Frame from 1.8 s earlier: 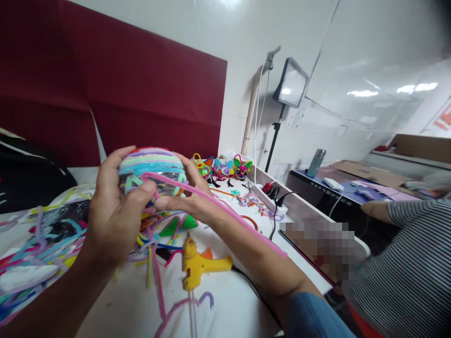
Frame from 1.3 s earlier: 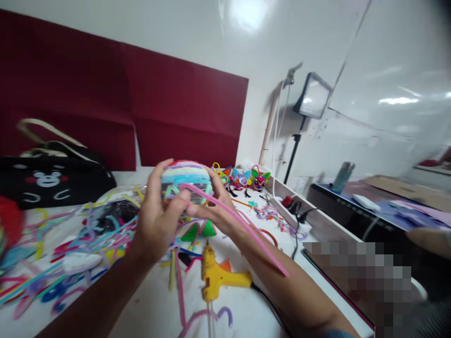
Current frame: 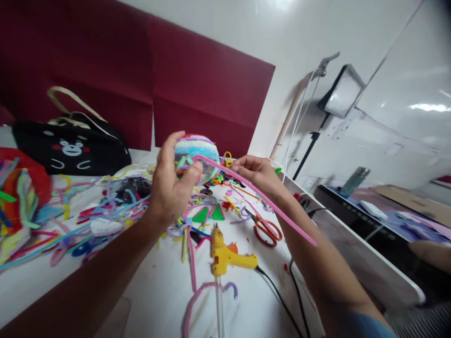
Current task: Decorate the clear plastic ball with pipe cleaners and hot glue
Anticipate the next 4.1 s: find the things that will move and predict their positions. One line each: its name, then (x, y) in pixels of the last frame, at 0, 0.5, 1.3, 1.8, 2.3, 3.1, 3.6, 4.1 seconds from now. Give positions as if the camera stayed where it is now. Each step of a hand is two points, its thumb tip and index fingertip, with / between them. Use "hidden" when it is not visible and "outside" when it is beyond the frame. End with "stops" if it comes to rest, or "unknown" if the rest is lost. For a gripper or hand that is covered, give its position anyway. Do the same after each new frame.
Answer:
clear plastic ball decorated with colorful pipe cleaners: (196, 160) (208, 171) (193, 167) (207, 180) (220, 186) (224, 189) stops
long pink pipe cleaner: (259, 194) (254, 198) (237, 189) (234, 200) (225, 196) (231, 201) stops
yellow hot glue gun: (223, 256) (223, 256) (223, 251) (250, 241) (267, 233) stops
left hand: (198, 165)/(185, 134) (211, 174)/(199, 147) (196, 170)/(183, 146) (211, 184)/(205, 159) (222, 196)/(218, 169) (225, 202)/(226, 171) stops
right hand: (232, 172)/(232, 174) (237, 272)/(227, 252) (236, 264)/(228, 249) (251, 266)/(245, 236) (268, 267)/(251, 232) (271, 267)/(253, 232) (269, 269)/(252, 238) (265, 268)/(254, 238)

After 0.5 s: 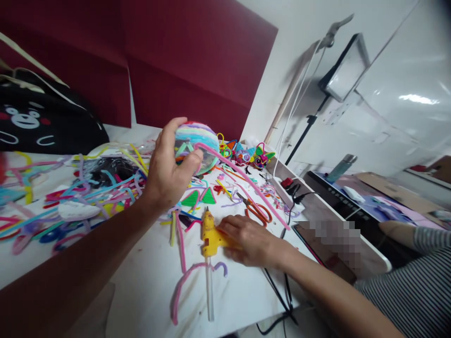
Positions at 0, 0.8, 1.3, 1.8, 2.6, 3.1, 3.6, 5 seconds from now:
clear plastic ball decorated with colorful pipe cleaners: (195, 149) (179, 145) (195, 160) (210, 167) (215, 170) stops
long pink pipe cleaner: (247, 180) (229, 171) (225, 182) (215, 178) (222, 183) stops
yellow hot glue gun: (213, 238) (212, 234) (241, 225) (259, 216) stops
left hand: (199, 152)/(184, 120) (181, 148)/(166, 118) (199, 165)/(192, 136) (211, 178)/(208, 148) (215, 184)/(217, 150) stops
right hand: (226, 252)/(217, 234) (226, 245)/(217, 232) (241, 250)/(235, 220) (259, 250)/(242, 215) (262, 250)/(244, 215) (259, 252)/(243, 221) (256, 251)/(245, 221) (257, 249)/(245, 222)

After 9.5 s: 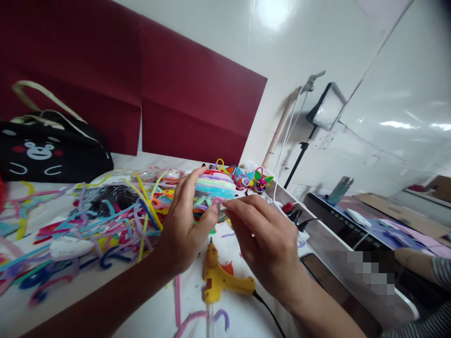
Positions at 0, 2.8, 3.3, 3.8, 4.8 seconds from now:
clear plastic ball decorated with colorful pipe cleaners: (214, 194) (180, 225) (177, 228) (175, 228) (182, 236)
long pink pipe cleaner: (220, 201) (181, 241) (175, 236) (171, 236) (177, 238)
left hand: (214, 201)/(205, 169) (184, 219)/(183, 223) unknown
right hand: (237, 216)/(219, 208) (183, 234)/(184, 227) (169, 248)/(176, 220) (173, 258)/(174, 221) (180, 263)/(176, 223)

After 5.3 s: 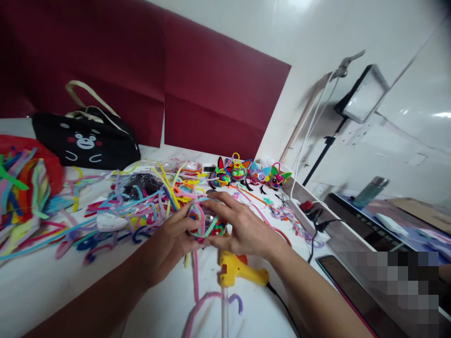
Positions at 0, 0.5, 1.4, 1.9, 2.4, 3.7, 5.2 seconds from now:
clear plastic ball decorated with colorful pipe cleaners: (206, 219) (206, 218) (217, 209) (219, 209) (218, 212) (207, 226) (207, 228)
long pink pipe cleaner: (201, 216) (203, 215) (204, 205) (205, 206) (204, 208) (201, 222) (201, 223)
left hand: (206, 223)/(207, 202) (208, 220)/(209, 204) (201, 215)/(202, 198) (216, 223)/(210, 201) (216, 223)/(216, 207) (196, 209)/(205, 203) (196, 209)/(206, 203)
right hand: (202, 243)/(199, 206) (204, 241)/(200, 206) (222, 227)/(219, 190) (228, 226)/(221, 192) (228, 227)/(220, 195) (209, 251)/(198, 214) (208, 252)/(197, 215)

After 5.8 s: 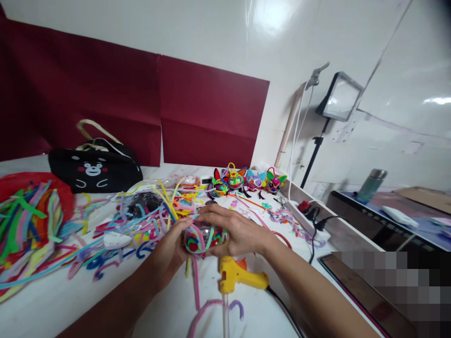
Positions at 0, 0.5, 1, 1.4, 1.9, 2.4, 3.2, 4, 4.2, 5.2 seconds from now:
clear plastic ball decorated with colorful pipe cleaners: (203, 236) (202, 234) (200, 230) (198, 228) (199, 229) (199, 230) (197, 229) (189, 231) stops
long pink pipe cleaner: (198, 233) (196, 232) (193, 229) (190, 227) (190, 227) (186, 225) (181, 225) (172, 225) (171, 226) (176, 227)
right hand: (204, 259)/(191, 225) (203, 257)/(192, 218) (198, 253)/(195, 217) (198, 251)/(195, 216) (200, 251)/(195, 215) (202, 255)/(200, 204) (197, 257)/(199, 213) (199, 261)/(195, 223) (202, 262)/(194, 224) (204, 259)/(197, 224)

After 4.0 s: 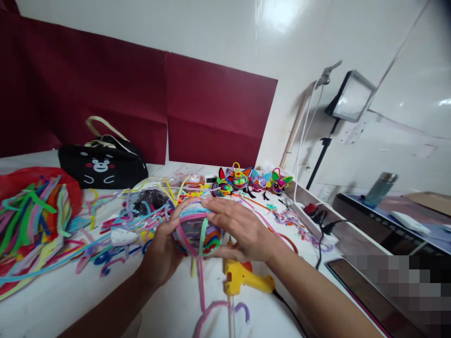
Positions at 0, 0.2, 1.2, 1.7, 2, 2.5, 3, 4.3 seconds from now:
clear plastic ball decorated with colorful pipe cleaners: (197, 230) (197, 230) (200, 231) (203, 227) (202, 227) (203, 227) (202, 227) (208, 226)
long pink pipe cleaner: (180, 223) (180, 225) (184, 226) (189, 220) (187, 219) (190, 220) (189, 220) (199, 219)
left hand: (183, 217)/(195, 200) (184, 217)/(195, 201) (186, 218)/(197, 198) (192, 217)/(199, 197) (204, 230)/(198, 196) (193, 214)/(198, 199) (193, 214)/(196, 196) (213, 232)/(206, 208)
right hand: (208, 261)/(204, 223) (210, 263)/(203, 223) (212, 260)/(206, 224) (211, 254)/(210, 218) (212, 252)/(210, 217) (211, 255)/(210, 217) (210, 254)/(208, 211) (208, 244)/(210, 209)

